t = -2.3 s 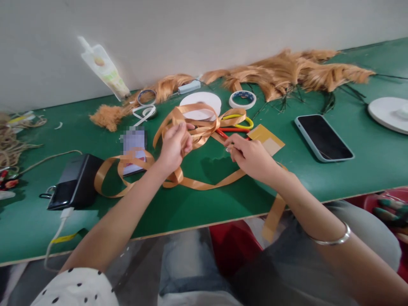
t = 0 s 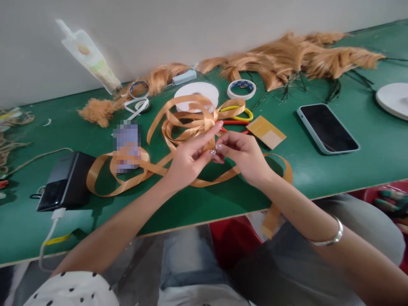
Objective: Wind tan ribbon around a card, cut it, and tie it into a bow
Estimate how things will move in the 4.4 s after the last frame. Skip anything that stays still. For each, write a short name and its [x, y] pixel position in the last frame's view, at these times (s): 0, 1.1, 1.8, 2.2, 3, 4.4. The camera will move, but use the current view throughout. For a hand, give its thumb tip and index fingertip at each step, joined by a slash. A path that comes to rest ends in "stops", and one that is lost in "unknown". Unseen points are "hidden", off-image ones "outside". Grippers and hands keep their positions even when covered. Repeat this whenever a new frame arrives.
long tan satin ribbon: [193, 132] [193, 132] [191, 131] [190, 128] [170, 127] [164, 135]
scissors with red and yellow handles: [232, 121] [232, 121] [232, 121] [246, 113] [271, 100] [251, 158]
left hand: [215, 153]/[224, 126] [215, 151]/[221, 121] [211, 146]/[215, 117] [213, 143]/[219, 128] [179, 133]/[179, 123] [183, 146]/[183, 116]

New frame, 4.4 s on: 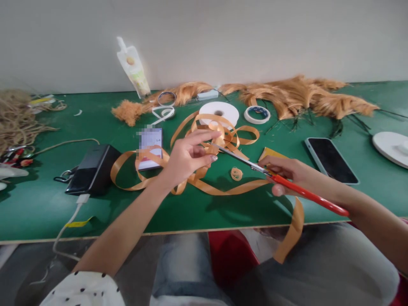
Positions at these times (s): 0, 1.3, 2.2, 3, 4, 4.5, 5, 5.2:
long tan satin ribbon: [203, 146] [201, 145] [200, 146] [201, 146] [207, 144] [212, 143] stops
scissors with red and yellow handles: [275, 177] [274, 174] [270, 176] [270, 178] [269, 158] [269, 158] [269, 158] [255, 160]
left hand: [217, 158]/[222, 134] [216, 156]/[221, 134] [213, 153]/[217, 126] [214, 155]/[220, 130] [226, 171]/[235, 144] [227, 168]/[238, 155] [226, 167]/[238, 154] [225, 163]/[231, 144]
right hand: [264, 192]/[259, 178] [264, 186]/[261, 175] [259, 187]/[253, 173] [258, 188]/[252, 172] [220, 162]/[221, 164] [221, 166]/[228, 172] [228, 163]/[229, 169] [263, 159]/[247, 149]

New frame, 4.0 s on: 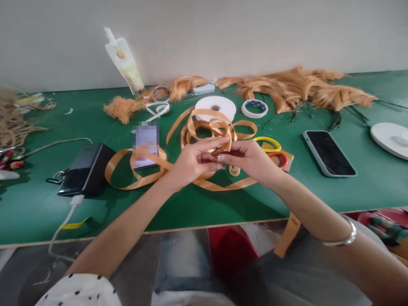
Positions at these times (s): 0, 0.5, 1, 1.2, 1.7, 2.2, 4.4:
scissors with red and yellow handles: [266, 151] [266, 151] [266, 151] [253, 155] [252, 155] [263, 142] hidden
left hand: [223, 167]/[232, 139] [225, 164]/[235, 150] [223, 163]/[235, 149] [222, 158]/[228, 139] [218, 155]/[227, 134] [197, 136]/[200, 114] [211, 153]/[219, 125]
right hand: [216, 157]/[218, 160] [218, 162]/[225, 168] [225, 159]/[227, 165] [262, 154]/[244, 144] [266, 158]/[246, 146] [269, 150]/[256, 134] unknown

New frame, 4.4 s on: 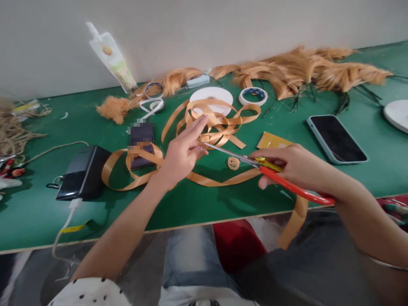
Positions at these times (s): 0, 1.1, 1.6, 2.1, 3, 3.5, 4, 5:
long tan satin ribbon: [201, 136] [202, 136] [202, 137] [203, 138] [198, 133] [193, 128] [194, 128] [201, 134]
scissors with red and yellow handles: hidden [268, 169] [269, 169] [273, 156] [281, 134] [292, 139] stops
small tan ribbon rosette: [233, 162] [233, 162] [233, 162] [233, 162] [233, 162] [261, 129] [289, 95] [297, 110]
left hand: [205, 147]/[211, 116] [204, 148]/[213, 120] [204, 148]/[213, 120] [204, 149]/[214, 121] [189, 133]/[194, 114] [191, 135]/[199, 118] [193, 136]/[196, 117] [223, 156]/[223, 141]

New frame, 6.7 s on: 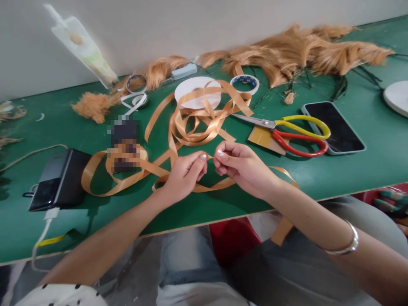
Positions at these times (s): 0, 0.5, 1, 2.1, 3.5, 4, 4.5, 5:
thin needle with thread: hidden hidden [213, 154] [208, 160] [209, 159] [212, 154] [210, 156] [241, 125]
left hand: [205, 155]/[202, 175] [206, 159]/[202, 177] [205, 158]/[199, 179] [203, 158]/[201, 178] [205, 157]/[203, 176] [203, 155]/[203, 175] [194, 143]/[198, 162] [195, 139]/[196, 153]
right hand: [214, 154]/[222, 159] [209, 154]/[217, 165] [218, 147]/[226, 158] [211, 162]/[208, 164] [212, 160]/[210, 162] [213, 160]/[211, 165] [214, 157]/[215, 162] [239, 127]/[242, 134]

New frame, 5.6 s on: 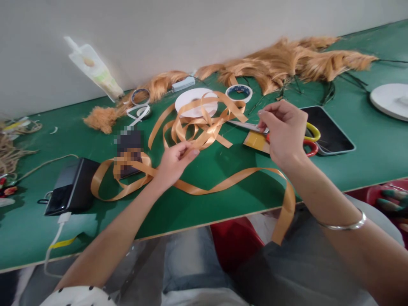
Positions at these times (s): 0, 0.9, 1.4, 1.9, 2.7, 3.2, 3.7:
left hand: [199, 150]/[197, 154] [190, 142]/[191, 157] [206, 159]/[202, 173] [200, 152]/[198, 167] [198, 150]/[192, 161] [209, 166]/[210, 162] [203, 166]/[210, 148]
right hand: [259, 112]/[261, 116] [255, 118]/[256, 115] [208, 158]/[209, 169] [207, 167]/[209, 175] [216, 146]/[223, 158] [216, 144]/[223, 152] [216, 145]/[221, 153]

